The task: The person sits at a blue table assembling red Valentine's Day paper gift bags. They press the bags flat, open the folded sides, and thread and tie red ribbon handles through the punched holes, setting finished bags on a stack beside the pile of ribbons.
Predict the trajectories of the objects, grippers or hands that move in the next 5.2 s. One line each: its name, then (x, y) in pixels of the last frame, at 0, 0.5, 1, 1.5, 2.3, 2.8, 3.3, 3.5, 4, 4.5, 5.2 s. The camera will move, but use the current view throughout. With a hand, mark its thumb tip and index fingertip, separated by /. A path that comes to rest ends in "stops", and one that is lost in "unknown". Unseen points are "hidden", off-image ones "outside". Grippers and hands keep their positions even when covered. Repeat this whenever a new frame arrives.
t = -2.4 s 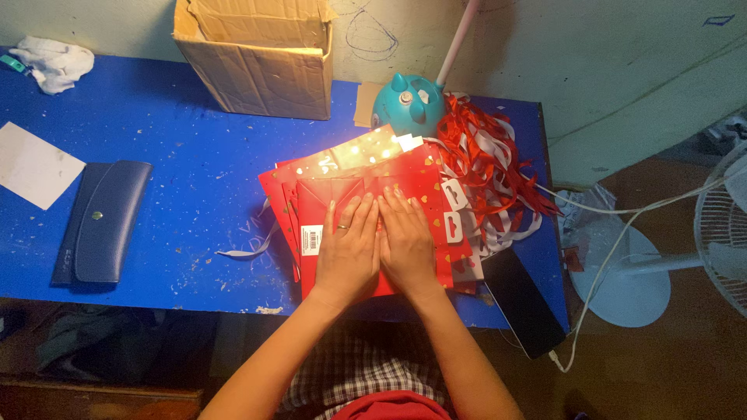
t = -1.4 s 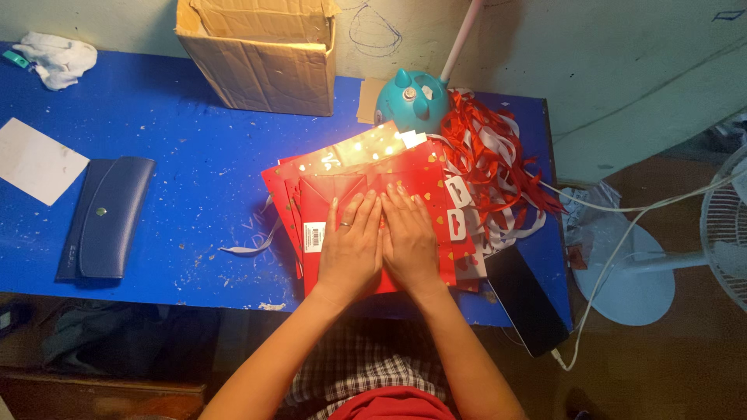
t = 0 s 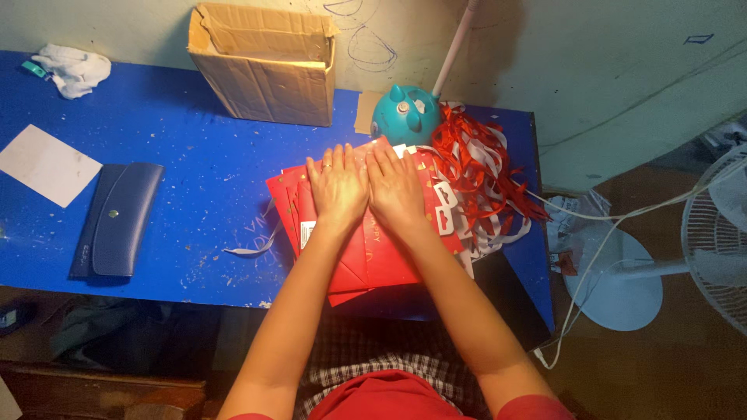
red Valentine's paper gift bag: (376, 222) (379, 241) (384, 255) (377, 253) (357, 253) (343, 265) (351, 268) (353, 272) (354, 270) (360, 248) (362, 248)
red ribbon handle: hidden hidden hidden hidden hidden hidden (495, 186) (523, 247) (420, 304) (419, 299) (417, 292)
left hand: (372, 149)/(347, 124) (387, 168)/(360, 171) (381, 175)/(367, 166) (376, 174)/(363, 166) (429, 319)/(410, 249) (392, 282)/(385, 280) (393, 289)/(397, 280) (398, 290)/(403, 287) (408, 301)/(412, 290) (407, 284)/(413, 268) (413, 281)/(406, 274)
right hand: (357, 162)/(360, 137) (370, 193)/(384, 163) (390, 234)/(398, 197) (511, 305)/(505, 285) (585, 321)/(573, 304) (485, 270)/(483, 265) (505, 215)/(508, 211) (516, 293)/(516, 293) (423, 306)/(430, 299) (416, 292)/(418, 278) (432, 285)/(432, 272)

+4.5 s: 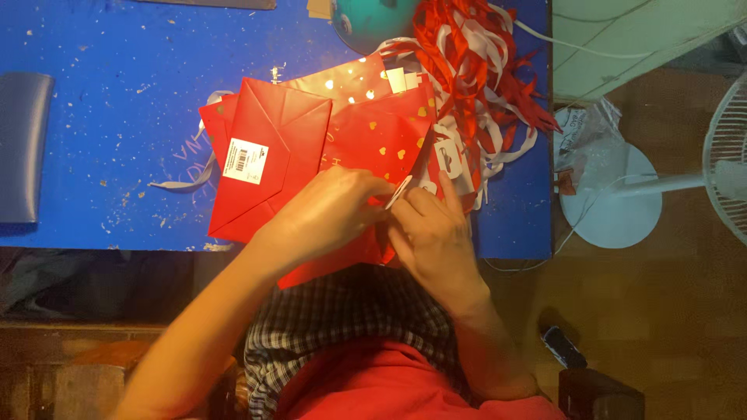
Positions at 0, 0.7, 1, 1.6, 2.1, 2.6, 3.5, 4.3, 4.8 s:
red Valentine's paper gift bag: (321, 175) (325, 174) (320, 177) (315, 184) (314, 181) (287, 197) stops
red ribbon handle: (395, 233) (393, 225) (393, 221) (362, 218) (375, 223) (350, 222) (315, 190) (308, 178) (289, 185)
left hand: (381, 216)/(389, 196) (388, 212)/(380, 203) (382, 217)/(379, 211) (358, 225)/(358, 198) (367, 226)/(369, 221) (338, 225)/(342, 217) (341, 205)/(341, 195) (358, 216)/(353, 196) (365, 219)/(355, 203)
right hand: (392, 225)/(395, 209) (412, 216)/(411, 200) (400, 223)/(404, 217) (401, 224)/(396, 209) (403, 224)/(399, 215) (383, 229)/(376, 218) (385, 217)/(384, 213) (384, 224)/(389, 225) (384, 224)/(383, 217)

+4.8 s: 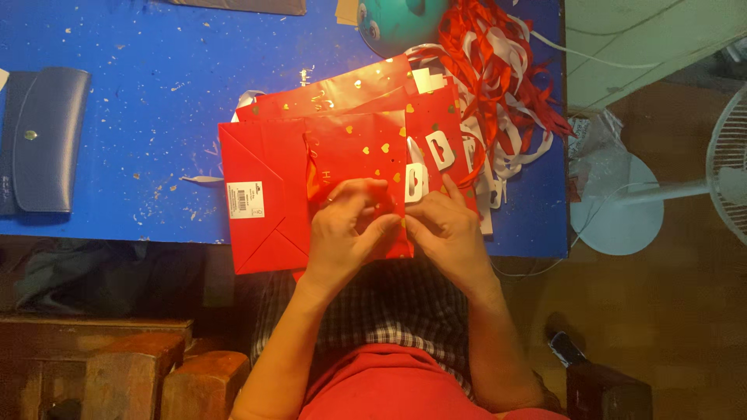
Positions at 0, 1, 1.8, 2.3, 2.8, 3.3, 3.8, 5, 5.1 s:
red Valentine's paper gift bag: (315, 191) (315, 190) (325, 193) (326, 198) (324, 199) (323, 202) (326, 204) stops
red ribbon handle: (317, 181) (297, 203) (225, 171) (351, 236) (375, 228) (377, 238) (375, 227) (379, 224) (380, 222)
left hand: (391, 215)/(381, 200) (372, 203)/(375, 200) (219, 192)/(214, 178) (354, 194)/(354, 178) (377, 183)/(383, 172) (375, 183)/(382, 174) (379, 181)/(385, 171) (378, 181)/(380, 179) (378, 182)/(380, 179)
right hand: (407, 220)/(406, 214) (398, 212)/(404, 195) (415, 199)/(424, 192) (415, 204)/(423, 180) (416, 210)/(421, 185) (411, 216)/(412, 190) (405, 188)/(404, 156) (435, 179)/(437, 170) (412, 194)/(415, 174)

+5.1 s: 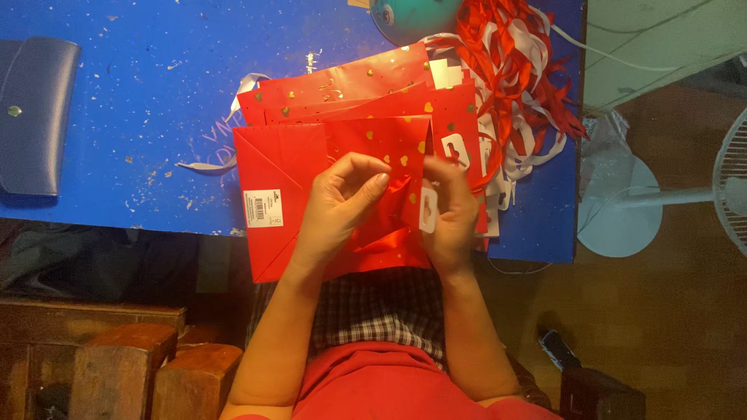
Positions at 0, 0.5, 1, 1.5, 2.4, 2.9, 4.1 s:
red Valentine's paper gift bag: (334, 196) (335, 196) (337, 198) (336, 198) (327, 199) (336, 187) (364, 125)
red ribbon handle: (385, 219) (390, 216) (394, 207) (442, 178) (397, 200) hidden hidden
left hand: (385, 178)/(387, 175) (385, 181)/(386, 177) (384, 180)/(387, 175) (432, 219)/(406, 155) (382, 220)/(376, 162) (369, 250)/(376, 182) (429, 227)/(413, 163)
right hand: (419, 192)/(423, 171) (416, 195)/(418, 173) (446, 174)/(442, 170) (488, 183)/(489, 175) (425, 212)/(403, 192) (431, 228)/(421, 205) (427, 208)/(413, 187)

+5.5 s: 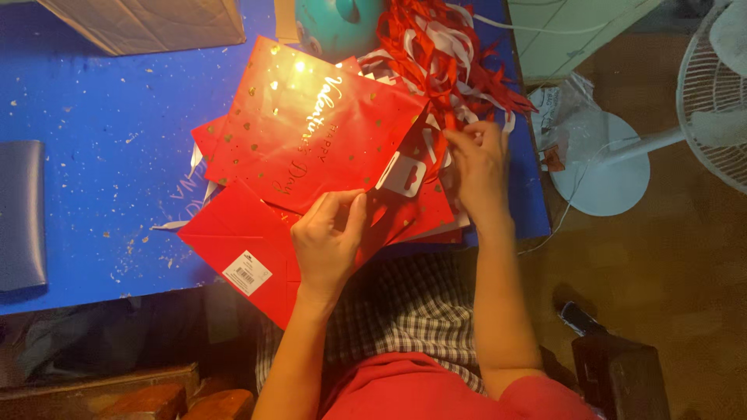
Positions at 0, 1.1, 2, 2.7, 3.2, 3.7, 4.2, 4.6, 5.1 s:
red Valentine's paper gift bag: (317, 134) (320, 138) (323, 139) (323, 136) (322, 136) (321, 138) (319, 142) (325, 140) (332, 146)
red ribbon handle: (458, 126) (390, 200) (372, 195) (354, 180) (319, 176) (329, 178) (327, 185) (292, 217) (228, 240)
left hand: (360, 196)/(357, 195) (376, 208)/(371, 191) (368, 195)/(357, 163) (376, 198)/(358, 180) (332, 177)/(336, 173) (345, 198)/(351, 193) (330, 189)/(337, 189) (269, 204)/(278, 192) (149, 257)/(152, 241)
right hand: (455, 155)/(449, 135) (391, 198)/(395, 184) (393, 201)/(393, 179) (389, 200)/(394, 176) (391, 200)/(391, 193) (389, 206)/(395, 183) (367, 237)/(381, 194) (389, 196)/(390, 191) (399, 197)/(402, 180)

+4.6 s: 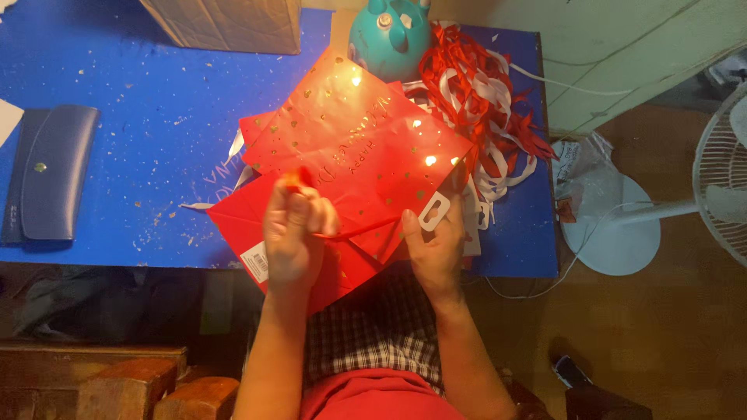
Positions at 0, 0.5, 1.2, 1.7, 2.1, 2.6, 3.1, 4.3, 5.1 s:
red Valentine's paper gift bag: (356, 152) (363, 158) (366, 166) (366, 165) (363, 177) (359, 179) (361, 181) stops
red ribbon handle: (315, 216) (255, 226) (396, 215) (411, 202) (331, 244) (410, 215) (407, 233) (408, 210) (404, 222)
left hand: (296, 200)/(306, 190) (182, 228)/(189, 213) (414, 195)/(413, 185) (403, 206)/(403, 205) (423, 208)/(426, 196) (432, 214)/(404, 200) (424, 205)/(414, 206) (394, 186)/(403, 185) (380, 181)/(385, 161)
right hand: (407, 214)/(409, 210) (417, 216)/(422, 200) (424, 227)/(434, 199) (413, 226)/(427, 206) (450, 212)/(432, 206) (431, 215)/(435, 210) (452, 216)/(457, 202) (445, 209)/(463, 186) (464, 207)/(465, 206)

